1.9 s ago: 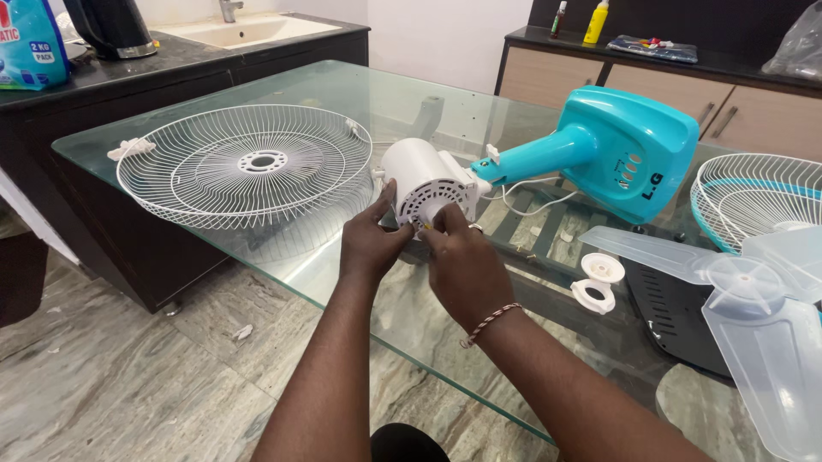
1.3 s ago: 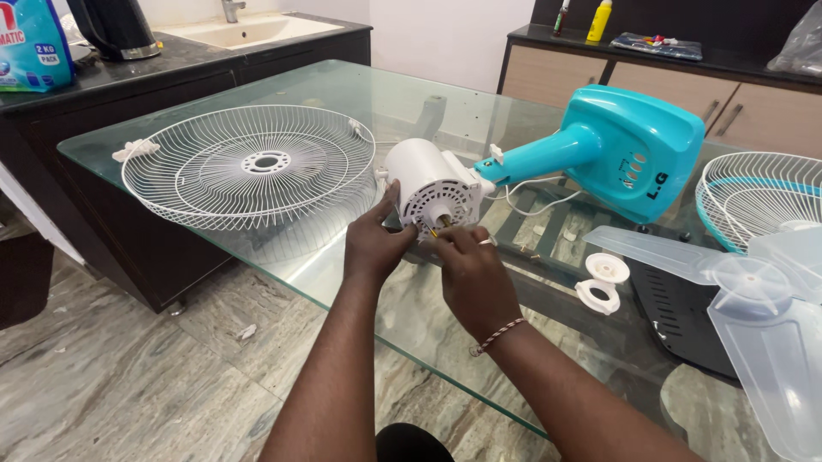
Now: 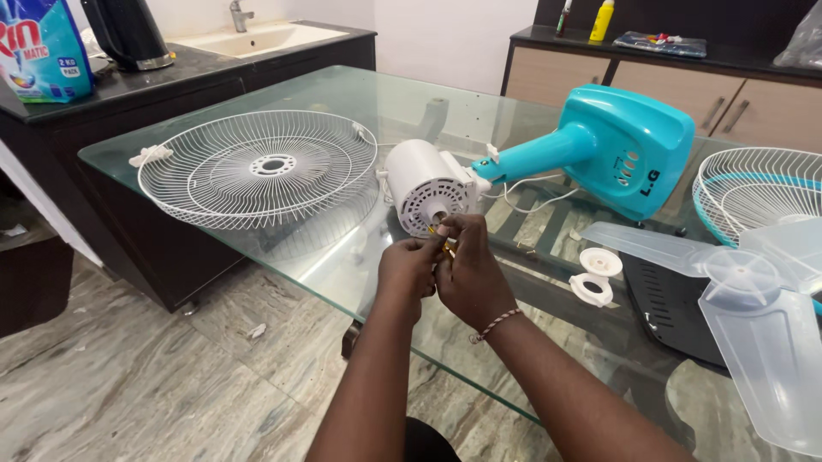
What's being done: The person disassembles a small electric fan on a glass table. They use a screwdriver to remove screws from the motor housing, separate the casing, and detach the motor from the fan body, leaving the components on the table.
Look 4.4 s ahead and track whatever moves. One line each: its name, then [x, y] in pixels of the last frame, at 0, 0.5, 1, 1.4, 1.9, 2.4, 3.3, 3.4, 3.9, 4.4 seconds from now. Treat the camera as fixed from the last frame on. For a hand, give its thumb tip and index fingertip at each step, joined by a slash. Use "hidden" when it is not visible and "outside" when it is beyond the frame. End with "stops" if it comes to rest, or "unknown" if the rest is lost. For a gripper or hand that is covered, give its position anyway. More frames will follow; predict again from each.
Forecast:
yellow-handled screwdriver: [443, 244] [432, 260] [435, 247] [435, 246] [439, 249] [437, 250] [435, 253] [438, 260] stops
left hand: [442, 230]/[440, 253] [421, 236]/[430, 252] [429, 232]/[434, 253] [431, 236]/[435, 255] [435, 235]/[434, 258] [434, 237]/[439, 256] [432, 237]/[435, 253] [432, 238]/[433, 255] stops
right hand: [446, 257]/[449, 223] [439, 235]/[461, 249] [438, 256]/[439, 275] [432, 261]/[450, 270] [431, 260]/[454, 255] [431, 266]/[447, 252] [438, 263]/[447, 246] [446, 242]/[455, 242] [444, 183]/[424, 153] [440, 184]/[422, 169]

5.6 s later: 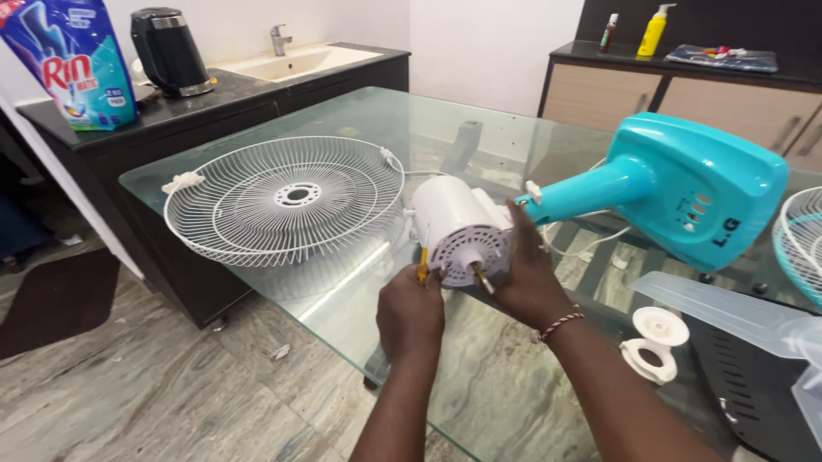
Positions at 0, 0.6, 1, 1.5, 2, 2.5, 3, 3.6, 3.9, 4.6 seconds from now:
turquoise fan body with white motor housing: [592, 190] [587, 174] [588, 175] [588, 175] [586, 176] [588, 177] [587, 178] [591, 173] stops
yellow-handled screwdriver: [423, 266] [422, 262] [433, 253] [436, 241] [430, 237] [434, 239] [439, 242] [445, 249] stops
left hand: [438, 268]/[430, 274] [455, 255]/[433, 234] [484, 266]/[418, 208] [474, 266]/[420, 204] [463, 263]/[425, 205] [467, 259]/[423, 209] [473, 261]/[430, 211] [480, 262]/[432, 210] [480, 258]/[434, 210] [485, 268]/[436, 214]
right hand: [471, 266]/[511, 199] [486, 266]/[515, 194] [482, 261]/[505, 201] [481, 262]/[505, 199] [503, 261]/[515, 242] [465, 301]/[475, 285] [458, 298]/[474, 294] [460, 297]/[462, 299] [458, 301]/[459, 308] [454, 306]/[453, 295]

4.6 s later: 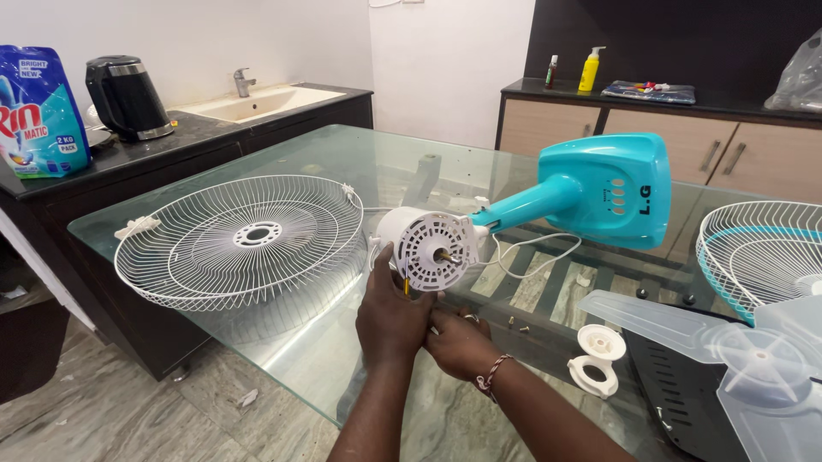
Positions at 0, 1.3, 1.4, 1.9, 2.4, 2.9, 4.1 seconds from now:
yellow-handled screwdriver: [406, 284] [407, 290] [411, 296] [432, 328] [430, 335] [430, 334] [426, 339]
left hand: [440, 297]/[391, 248] [431, 292]/[387, 248] [431, 293]/[388, 249] [432, 292]/[393, 249] [431, 288]/[394, 251] [436, 290]/[399, 251] [369, 261]/[422, 276]
right hand: [416, 336]/[416, 326] [427, 337]/[436, 335] [430, 341]/[441, 337] [430, 346]/[437, 328] [432, 310]/[437, 293] [453, 282]/[455, 266] [453, 289]/[466, 254]

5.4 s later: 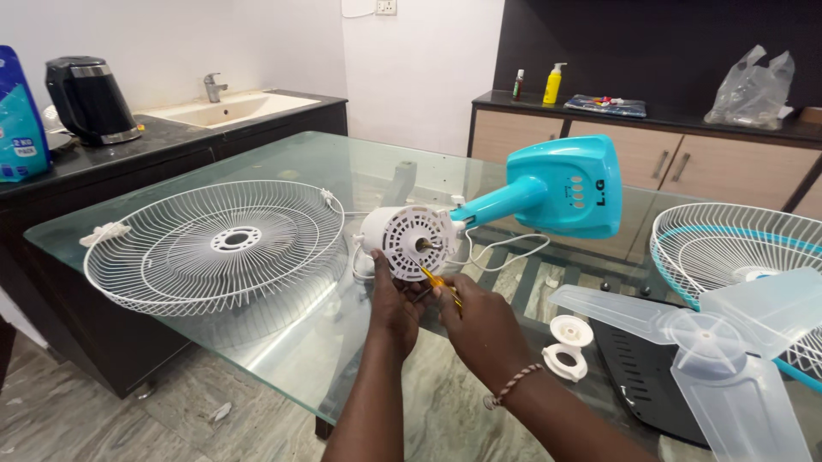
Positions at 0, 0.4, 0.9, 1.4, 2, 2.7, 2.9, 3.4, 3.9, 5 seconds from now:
yellow-handled screwdriver: [441, 286] [430, 272] [430, 272] [426, 269] [420, 259] [442, 269] [449, 237] [398, 221] [404, 210] [398, 216]
right hand: [440, 290]/[440, 286] [428, 278]/[433, 272] [429, 278]/[433, 273] [424, 276]/[425, 261] [427, 271]/[424, 253] [434, 278]/[431, 263] [430, 267]/[421, 242] [398, 258]/[405, 253] [400, 257]/[411, 247] [404, 253]/[413, 249]

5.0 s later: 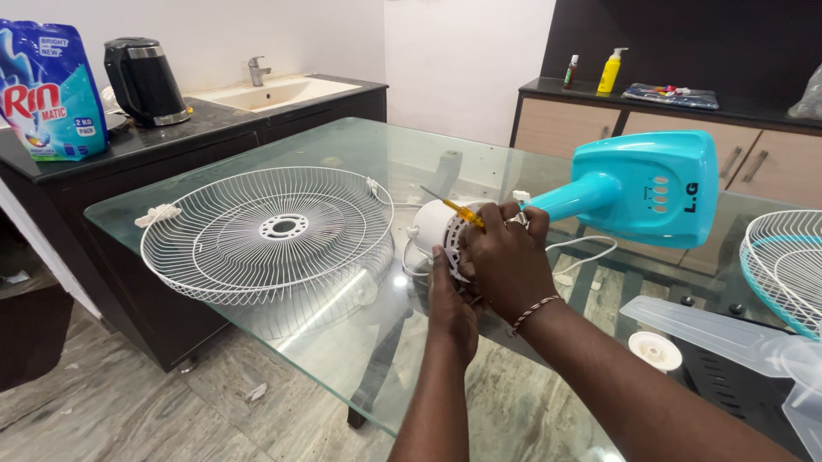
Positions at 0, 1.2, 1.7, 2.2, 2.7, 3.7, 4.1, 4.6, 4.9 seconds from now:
turquoise fan body with white motor housing: [574, 198] [579, 199] [577, 201] [580, 196] [578, 197] [569, 205] [559, 206] stops
yellow-handled screwdriver: [461, 210] [460, 211] [531, 241] [555, 270] [551, 272] [511, 308] [516, 310] [486, 281] [485, 282]
left hand: [432, 252]/[466, 268] [440, 247]/[466, 250] [441, 246]/[469, 247] [461, 246]/[462, 250] [461, 247]/[465, 253] [411, 251]/[425, 241] [401, 251]/[413, 238] [432, 254]/[399, 243] [437, 256]/[399, 245]
right hand: [466, 251]/[476, 247] [474, 249]/[486, 236] [505, 284]/[513, 267] [525, 317]/[534, 310] [526, 311]/[534, 308] [511, 324]/[507, 292] [511, 325]/[509, 285] [476, 285]/[476, 264] [480, 289]/[476, 268]

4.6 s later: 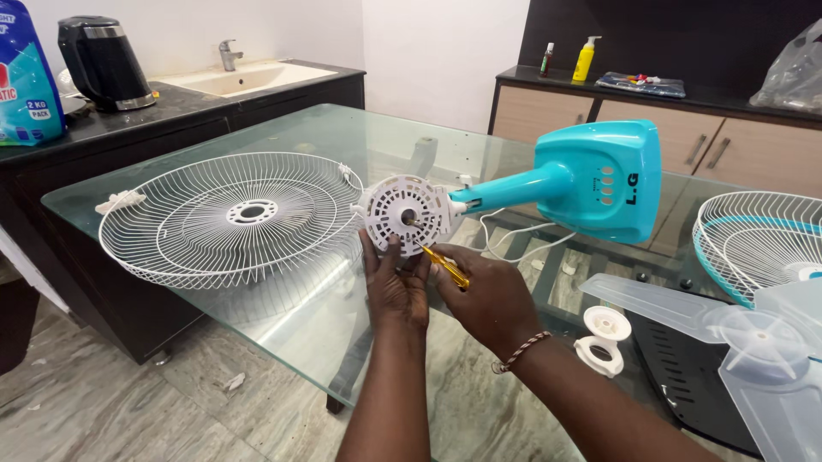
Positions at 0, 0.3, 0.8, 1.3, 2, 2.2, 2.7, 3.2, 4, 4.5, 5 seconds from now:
yellow-handled screwdriver: [444, 264] [444, 266] [439, 265] [440, 256] [428, 249] [427, 251] [431, 256] [439, 258] [430, 254] [424, 252] hidden
left hand: [395, 241]/[364, 231] [400, 242]/[364, 232] [400, 242]/[366, 232] [401, 241]/[367, 231] [387, 237]/[368, 231] [387, 235]/[368, 228] [372, 235]/[369, 227] [367, 235]/[376, 224] [370, 236]/[379, 221] [370, 234]/[375, 220] [372, 239]/[376, 227]
right hand: [434, 268]/[435, 248] [439, 272]/[436, 253] [433, 270]/[433, 253] [429, 255]/[432, 253] [429, 252]/[436, 276] [427, 259]/[434, 262] [429, 258]/[426, 253] [432, 261]/[432, 249] [428, 275]/[434, 268] [426, 257]/[418, 253] [429, 263]/[423, 250]

